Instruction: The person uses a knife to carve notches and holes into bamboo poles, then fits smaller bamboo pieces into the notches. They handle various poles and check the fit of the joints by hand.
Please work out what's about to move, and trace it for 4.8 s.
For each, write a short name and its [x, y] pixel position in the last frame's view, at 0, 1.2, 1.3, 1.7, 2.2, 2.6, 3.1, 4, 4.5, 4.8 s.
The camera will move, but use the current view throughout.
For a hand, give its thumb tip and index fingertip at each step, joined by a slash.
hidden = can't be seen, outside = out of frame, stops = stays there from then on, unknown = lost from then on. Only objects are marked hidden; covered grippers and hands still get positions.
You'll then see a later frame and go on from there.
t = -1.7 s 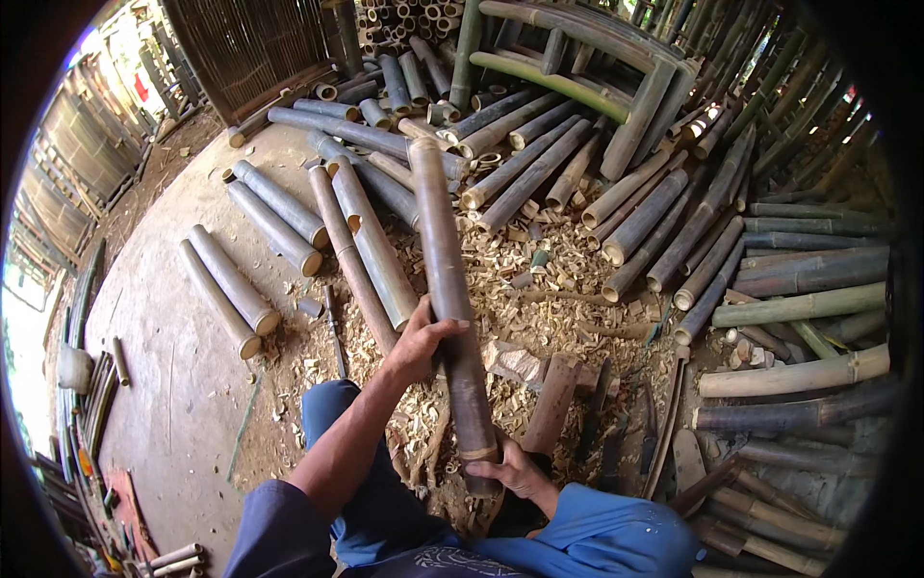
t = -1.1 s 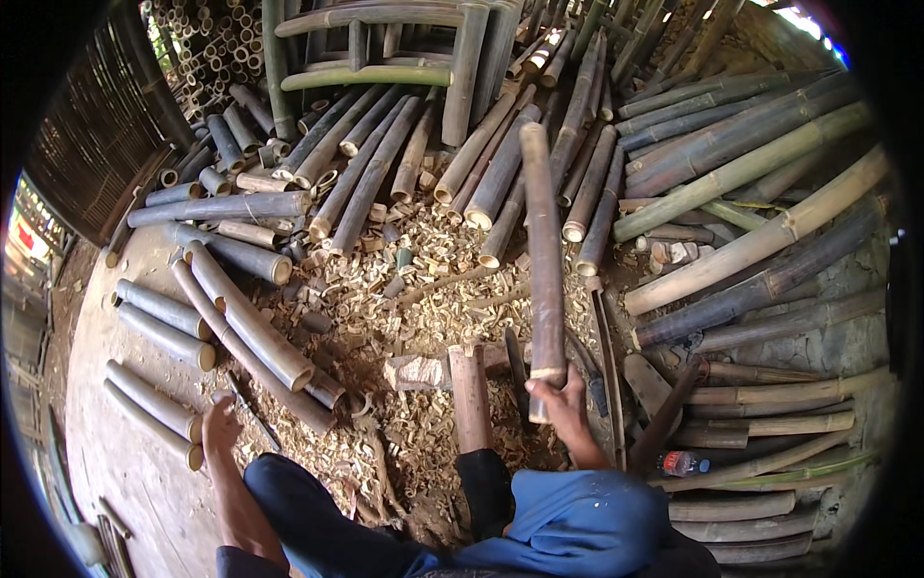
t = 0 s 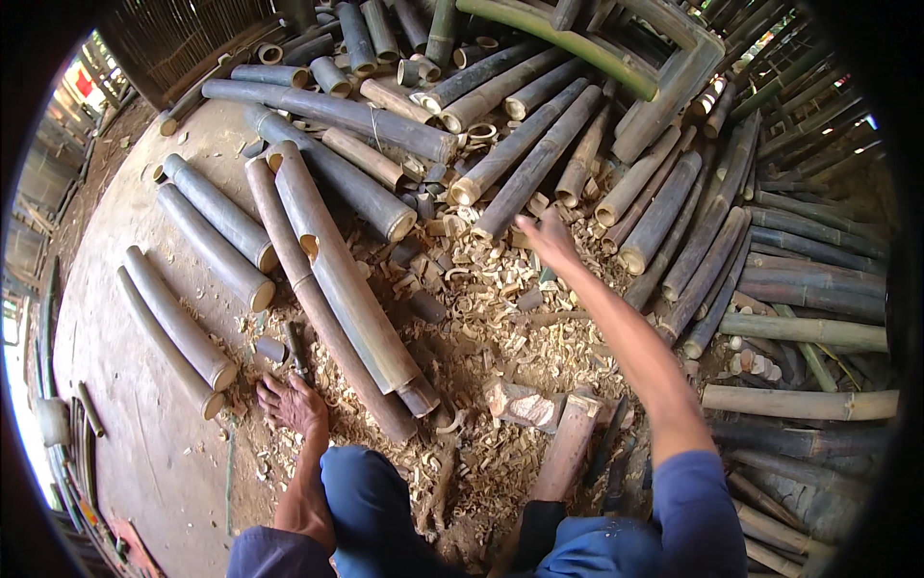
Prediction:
grey-brown bamboo pole with middle node: [541, 160] [552, 188] [551, 196] stops
blue-grey bamboo pole: [517, 142] [517, 142] [517, 142] [523, 139] [520, 201] [520, 209] [518, 213] [534, 199] [521, 193] [515, 216]
long brown notched bamboo pole: [315, 303] [315, 303] [315, 303] [315, 303] [315, 303] [315, 303] [315, 303] [324, 291] [286, 314] [331, 333]
left hand: [292, 377]/[264, 376] [288, 380]/[259, 378] [288, 381]/[260, 380] [294, 381]/[265, 379] [293, 380]/[264, 378] [292, 379]/[263, 377] [291, 379]/[263, 378] [336, 295]/[330, 300] [262, 292]/[302, 268] [320, 306]/[354, 279]
right hand: [519, 221]/[545, 217] [505, 232]/[518, 192] [469, 215]/[484, 179] [458, 186]/[468, 173] [474, 285]/[491, 263] [465, 335]/[483, 293] [463, 328]/[473, 293] [465, 317]/[468, 307] [454, 314]/[460, 284] [462, 397]/[455, 339]

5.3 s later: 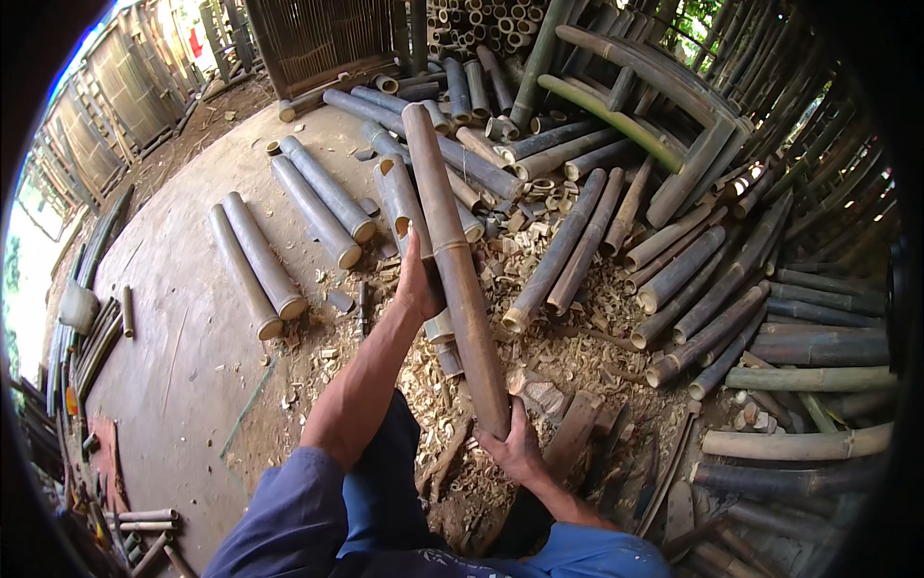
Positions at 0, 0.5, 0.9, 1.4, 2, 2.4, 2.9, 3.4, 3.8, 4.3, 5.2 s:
long brown notched bamboo pole: [455, 263] [481, 278] [467, 279] [454, 279] [437, 287] [416, 272] [406, 272] [395, 278] [414, 325] [407, 299] [386, 279]
left hand: [407, 226]/[474, 245] [461, 237]/[481, 255] [433, 232]/[474, 255] [450, 251]/[453, 255] [417, 237]/[428, 248] [383, 219]/[398, 226] [368, 210]/[385, 225] [353, 207]/[365, 218] [375, 226]/[386, 220] [375, 226]/[386, 217] [354, 226]/[363, 233]
right hand: [475, 432]/[504, 394] [508, 442]/[513, 418] [480, 466]/[490, 429] [478, 459]/[496, 441] [480, 453]/[477, 444] [460, 456]/[466, 458] [439, 450]/[451, 440] [445, 445]/[447, 433] [425, 443]/[446, 432] [429, 438]/[440, 433] [433, 449]/[442, 447]

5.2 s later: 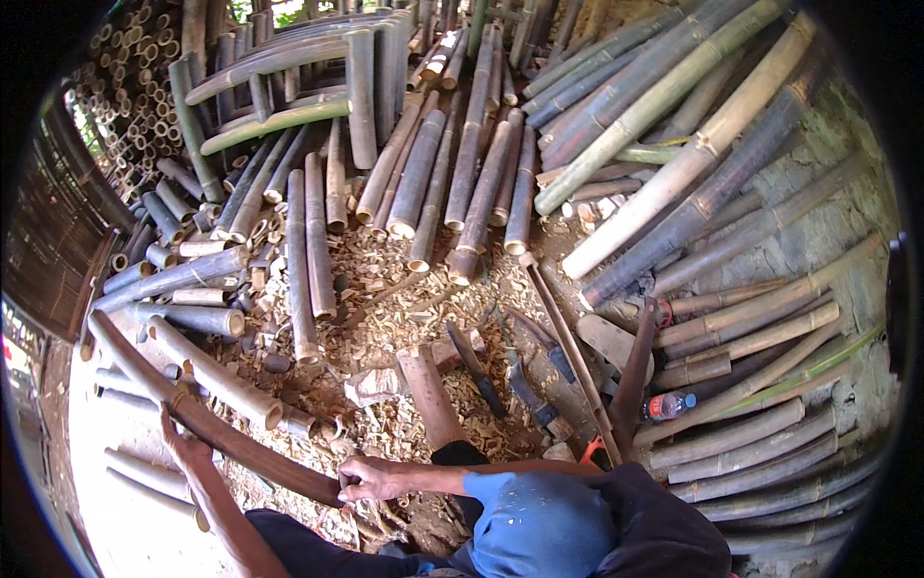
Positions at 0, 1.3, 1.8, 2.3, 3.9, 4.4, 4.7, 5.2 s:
long brown notched bamboo pole: [199, 419] [194, 435] [216, 406] [214, 407] [213, 415] [234, 429] [214, 424] [208, 410]
left hand: [159, 403]/[174, 397] [161, 410]/[176, 406] [198, 376]/[206, 375] [199, 374]/[208, 374] [190, 385]/[199, 382] [209, 401]/[198, 404] [204, 388]/[184, 386] [342, 306]/[311, 278]
right hand: [338, 499]/[350, 489] [356, 495]/[359, 492] [371, 492]/[376, 486] [378, 494]/[367, 485] [376, 492]/[371, 490] [397, 474]/[391, 474] [414, 468]/[411, 473] [426, 443]/[423, 446]

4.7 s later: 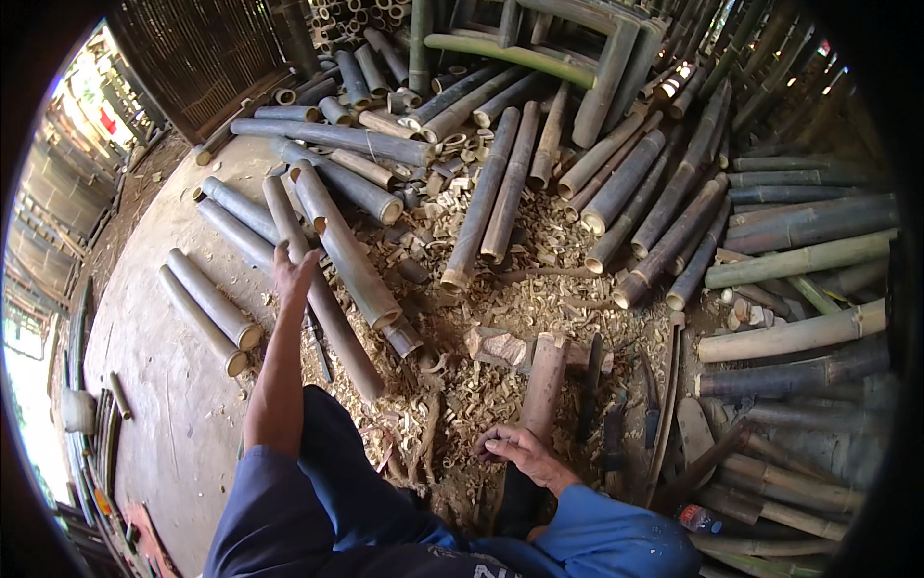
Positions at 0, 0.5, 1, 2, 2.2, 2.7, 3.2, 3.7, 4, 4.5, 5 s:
grey-brown bamboo pole with middle node: [513, 181] [527, 164] [561, 165] [375, 283] [394, 282] [388, 287] [401, 286] [513, 280] [523, 276] [487, 259] [425, 306]
left hand: [324, 252]/[302, 240] [502, 256]/[489, 214] [538, 317]/[527, 272] [355, 244]/[391, 232] [365, 238]/[385, 236] [357, 242]/[391, 235] [360, 242]/[387, 234] [427, 234]/[465, 236] [443, 233]/[485, 237] [429, 236]/[471, 238] [409, 244]/[460, 246]
right hand: [489, 443]/[481, 445] [517, 429]/[510, 428] [563, 357]/[560, 343] [506, 425]/[514, 378] [527, 388]/[547, 340] [532, 392]/[546, 353] [535, 405]/[575, 363] [560, 396]/[639, 325] [499, 365]/[601, 265] [487, 341]/[578, 249] [439, 415]/[441, 331]

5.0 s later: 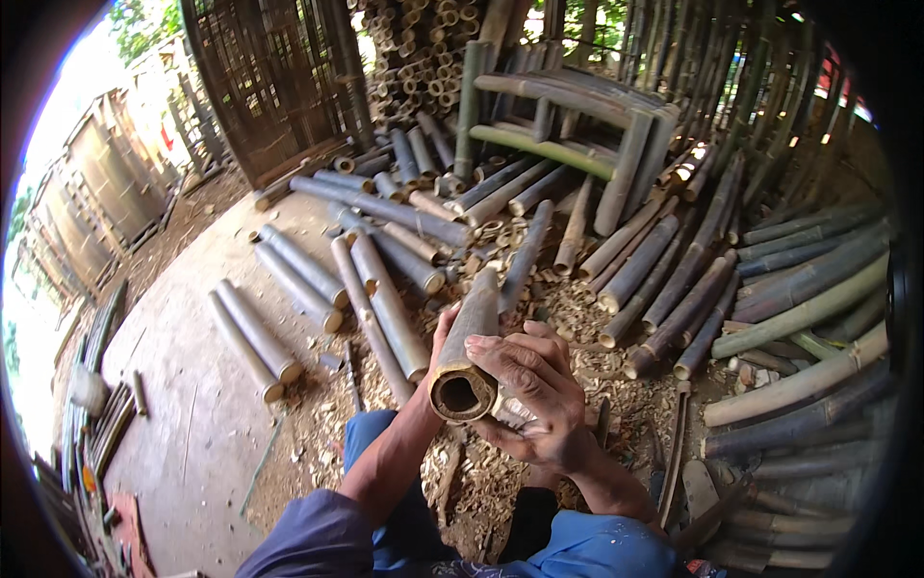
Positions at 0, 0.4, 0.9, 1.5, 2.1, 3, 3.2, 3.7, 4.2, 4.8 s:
grey-brown bamboo pole with middle node: [472, 332] [472, 336] [463, 349] [464, 361] [467, 336] [448, 334] [448, 332] [456, 344] [452, 336] [448, 330]
left hand: [450, 307]/[492, 312] [457, 316]/[494, 313] [452, 311]/[492, 313] [460, 320]/[491, 328] [457, 314]/[480, 323] [446, 304]/[461, 308] [436, 303]/[455, 301] [438, 304]/[447, 312] [418, 302]/[450, 303] [402, 301]/[447, 303]
right hand: [472, 416]/[482, 347] [473, 415]/[486, 368] [470, 436]/[465, 387] [467, 452]/[479, 412] [511, 461]/[517, 412] [519, 451]/[550, 413] [518, 450]/[546, 412] [534, 443]/[562, 409] [536, 442]/[558, 415] [536, 445]/[551, 418]

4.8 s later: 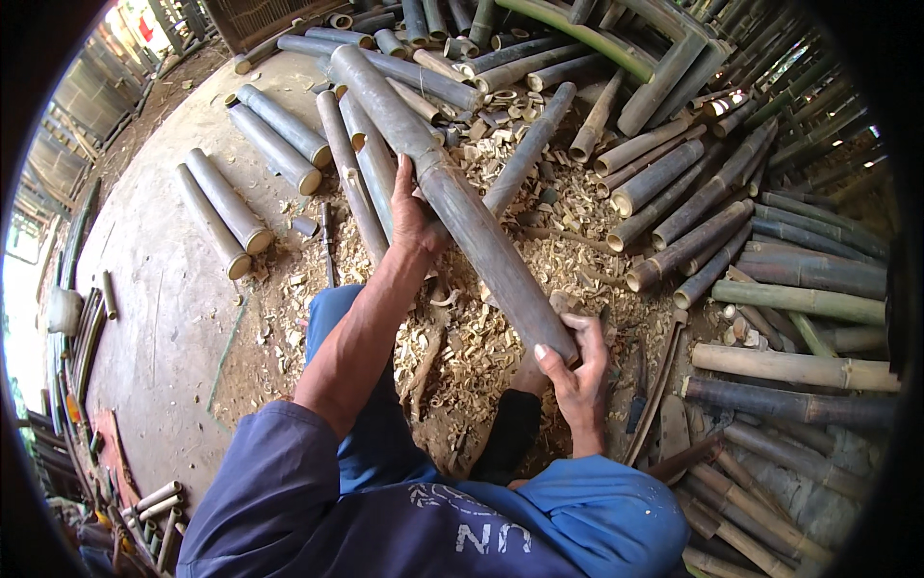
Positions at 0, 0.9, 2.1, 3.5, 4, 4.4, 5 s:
grey-brown bamboo pole with middle node: [450, 194] [485, 180] [487, 193] [533, 204] [536, 197] [501, 220] [547, 221]
left hand: [396, 155]/[451, 164] [506, 231]/[516, 213] [516, 240]/[515, 225] [544, 258]/[537, 232] [540, 258]/[543, 235] [515, 221]/[519, 223] [519, 244]/[537, 212]
right hand: [539, 350]/[558, 319] [516, 361]/[545, 319] [535, 355]/[567, 309] [525, 384]/[526, 338] [508, 371]/[541, 339] [535, 363]/[539, 370] [509, 364]/[535, 326]

